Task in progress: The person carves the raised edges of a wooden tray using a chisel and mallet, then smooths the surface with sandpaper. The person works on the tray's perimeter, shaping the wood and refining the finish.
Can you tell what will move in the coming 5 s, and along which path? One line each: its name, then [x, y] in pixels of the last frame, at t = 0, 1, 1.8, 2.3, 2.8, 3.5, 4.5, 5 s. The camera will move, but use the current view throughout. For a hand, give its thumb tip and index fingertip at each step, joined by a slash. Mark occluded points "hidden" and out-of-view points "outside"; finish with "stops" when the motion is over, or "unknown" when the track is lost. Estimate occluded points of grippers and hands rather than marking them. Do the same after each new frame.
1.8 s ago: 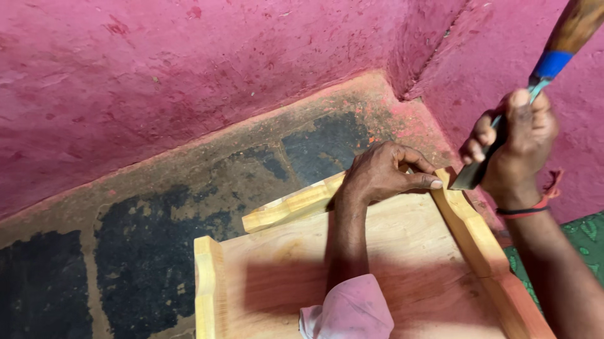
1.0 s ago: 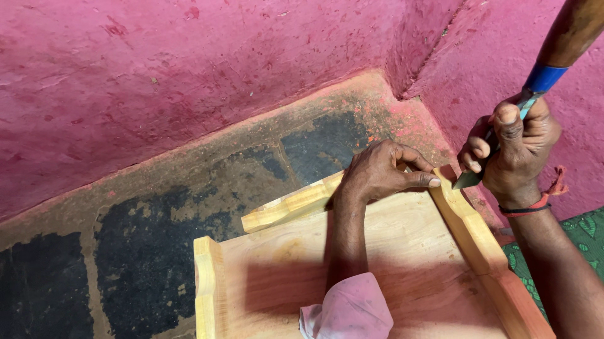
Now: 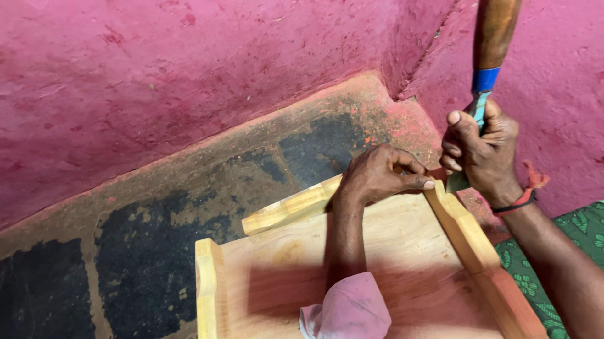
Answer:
chisel with wooden handle and blue collar: [479, 106] [547, 96] [578, 159] [511, 168] [592, 163] outside outside outside
wooden tray with scalloped raised edges: [349, 287] [356, 282] [375, 319] [369, 319] [364, 311] [371, 307] [378, 316] [371, 311]
left hand: [431, 188]/[423, 177] [445, 186]/[436, 164] [502, 244]/[486, 201] [506, 327]/[498, 230] [495, 300]/[476, 213] [505, 238]/[493, 213] [519, 255]/[512, 240] [542, 281]/[526, 270]
right hand: [455, 113]/[463, 121] [541, 99]/[522, 102] [594, 165]/[548, 162] [519, 161]/[501, 170] outside/[571, 176] outside outside/[561, 166] outside/[595, 187]

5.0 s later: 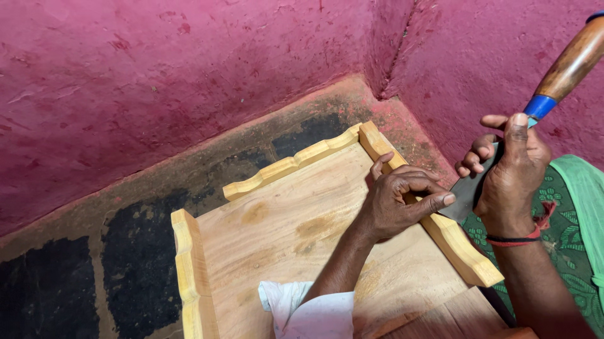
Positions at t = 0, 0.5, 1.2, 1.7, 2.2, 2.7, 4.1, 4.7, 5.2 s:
chisel with wooden handle and blue collar: [527, 126] [544, 131] [551, 134] [550, 140] [552, 142] [535, 147] [478, 139] [567, 144] [571, 153]
left hand: [453, 204]/[446, 201] [459, 212]/[448, 210] [455, 211]/[446, 209] [453, 215]/[447, 209] [452, 216]/[446, 213] [450, 224]/[440, 222] [445, 221]/[429, 219] [450, 211]/[447, 209] [451, 209]/[446, 207]
right hand: [525, 116]/[488, 125] [542, 121]/[503, 135] [548, 127]/[508, 142] [546, 135]/[506, 151] [548, 139]/[509, 155] [531, 139]/[495, 153] [469, 134]/[447, 145] [581, 147]/[528, 154] [587, 162]/[537, 169]

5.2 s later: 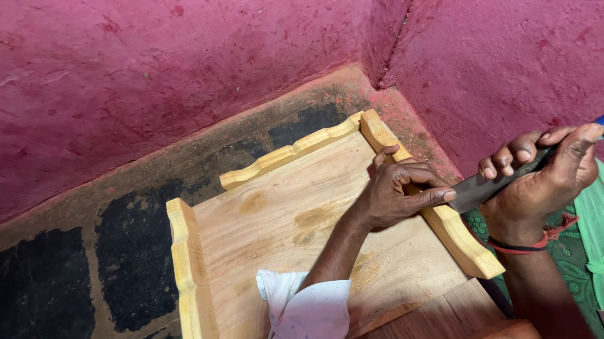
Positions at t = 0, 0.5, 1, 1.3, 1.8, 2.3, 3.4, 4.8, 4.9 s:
chisel with wooden handle and blue collar: [578, 141] [571, 136] [564, 134] [564, 136] [566, 136] [563, 132] [559, 138] [566, 156] [567, 152]
left hand: [453, 200]/[447, 198] [453, 199]/[447, 199] [453, 205]/[445, 203] [451, 208]/[445, 205] stops
right hand: [594, 150]/[541, 158] [589, 144]/[535, 156] [575, 137]/[529, 154] [578, 135]/[531, 157] [579, 141]/[533, 156] [570, 134]/[527, 153] [566, 147]/[523, 162] [576, 158]/[538, 167] [574, 158]/[536, 168]

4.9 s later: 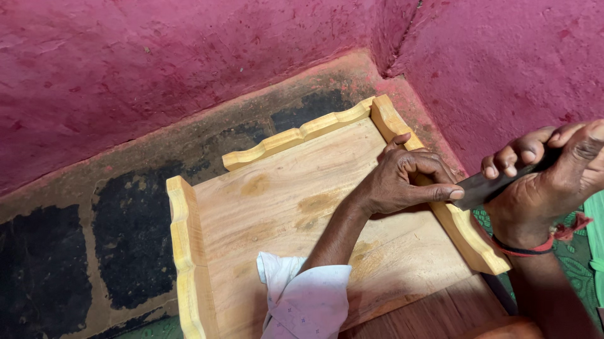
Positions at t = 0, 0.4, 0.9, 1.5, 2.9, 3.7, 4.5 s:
chisel with wooden handle and blue collar: [587, 143] [580, 136] [582, 139] [575, 125] [475, 116] [547, 95] [493, 154]
left hand: [459, 200]/[451, 198] [459, 203]/[447, 203] [458, 204]/[447, 204] [456, 202]/[447, 202] [446, 211]/[443, 199] [450, 194]/[450, 180] [451, 187]/[449, 175]
right hand: [595, 150]/[551, 160] [586, 139]/[545, 158] [588, 142]/[542, 159] [591, 120]/[538, 145] [467, 120]/[456, 146] [572, 87]/[528, 121] [495, 140]/[489, 161]

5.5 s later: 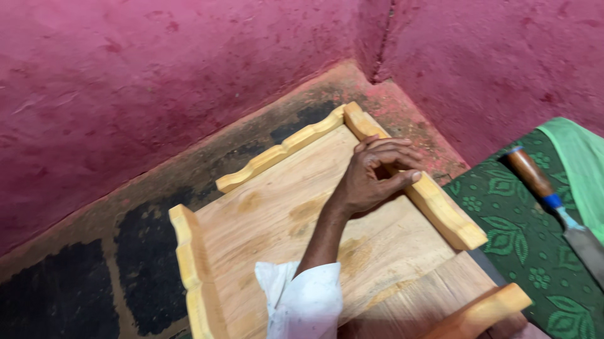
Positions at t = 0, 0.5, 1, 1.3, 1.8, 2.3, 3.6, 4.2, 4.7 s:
small dark sandpaper strip: hidden hidden [456, 136] [442, 140] [433, 159] [438, 159] [401, 171] [405, 166] [406, 168]
left hand: [421, 177]/[420, 171] [389, 146]/[387, 138] [359, 139]/[341, 121] [361, 136]/[343, 121] [366, 134]/[345, 123] [368, 140]/[346, 123] stops
right hand: [573, 271]/[580, 282] [545, 209]/[544, 213] [449, 137]/[438, 139] [436, 130]/[428, 127] [431, 160]/[425, 157] [435, 161]/[429, 159] [407, 162]/[410, 160] stops

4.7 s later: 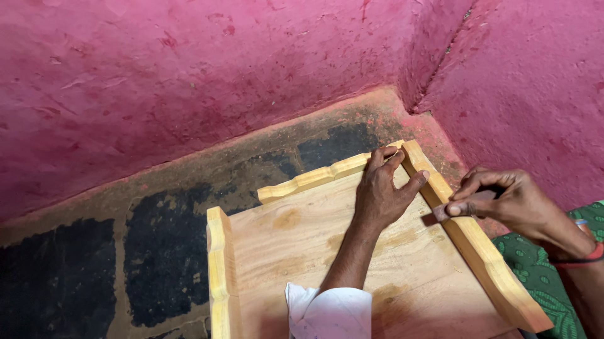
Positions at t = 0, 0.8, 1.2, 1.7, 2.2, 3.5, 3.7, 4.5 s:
small dark sandpaper strip: [459, 207] [465, 207] [477, 202] [472, 205] [471, 206] [470, 197] [476, 194] [472, 202]
right hand: [464, 199]/[462, 196] [470, 203]/[470, 199] [472, 207]/[472, 201] [474, 206]/[473, 201] [475, 206]/[471, 201] [464, 204]/[463, 196] [466, 205]/[466, 199] [471, 206]/[469, 200]

